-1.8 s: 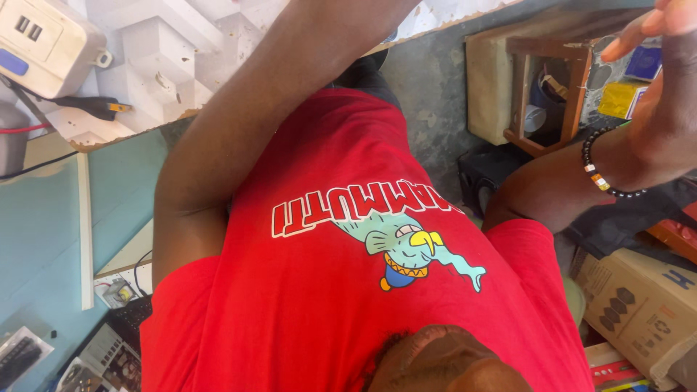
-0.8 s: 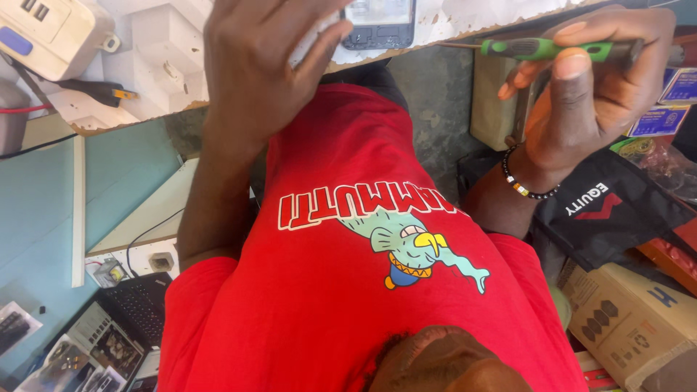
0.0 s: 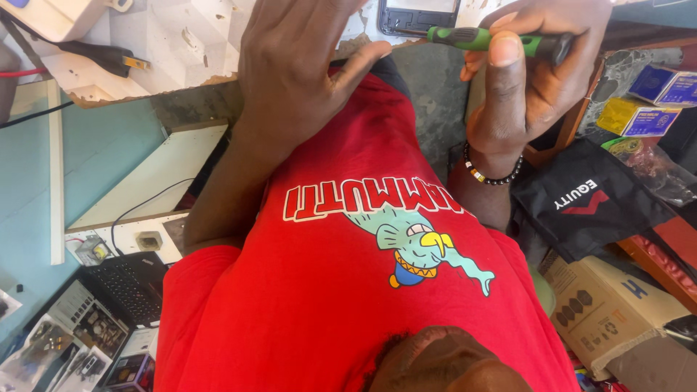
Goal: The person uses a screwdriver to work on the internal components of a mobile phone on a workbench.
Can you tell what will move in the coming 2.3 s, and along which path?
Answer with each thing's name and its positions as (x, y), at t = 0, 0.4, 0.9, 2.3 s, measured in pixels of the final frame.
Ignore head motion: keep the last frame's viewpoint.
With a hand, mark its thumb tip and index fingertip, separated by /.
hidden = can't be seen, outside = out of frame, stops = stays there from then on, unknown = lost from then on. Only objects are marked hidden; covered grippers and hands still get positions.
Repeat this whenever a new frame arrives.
green and black screwdriver: (487, 40) (563, 31) (594, 50) (533, 68)
dark opened mobile phone: (418, 15) (412, 21) (442, 27) (415, 19)
left hand: (379, 45)/(360, 1) (379, 85)/(386, 35) (432, 77)/(451, 0) (326, 9)/outside
right hand: (505, 42)/(522, 19) (585, 54)/(623, 21) (632, 77)/(659, 50) (566, 83)/(581, 62)

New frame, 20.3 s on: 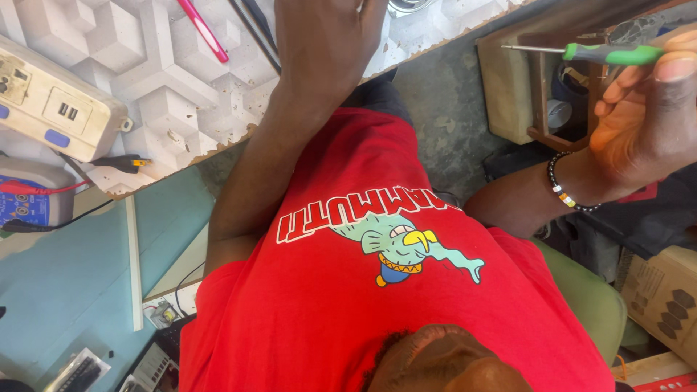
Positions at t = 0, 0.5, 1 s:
green and black screwdriver: (601, 53) (434, 35) (348, 15)
dark opened mobile phone: hidden (294, 43) (307, 31)
right hand: (676, 63)/(647, 71) (464, 49)/(475, 35) (357, 5)/(380, 5)

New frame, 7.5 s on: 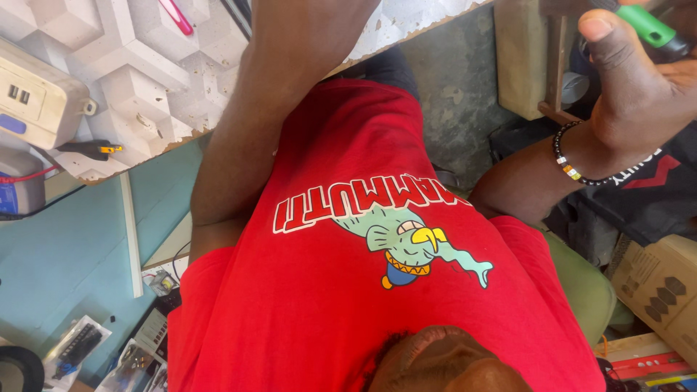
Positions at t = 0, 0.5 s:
green and black screwdriver: (637, 22) (526, 35)
right hand: (597, 43)/(604, 34) (510, 45)/(544, 25)

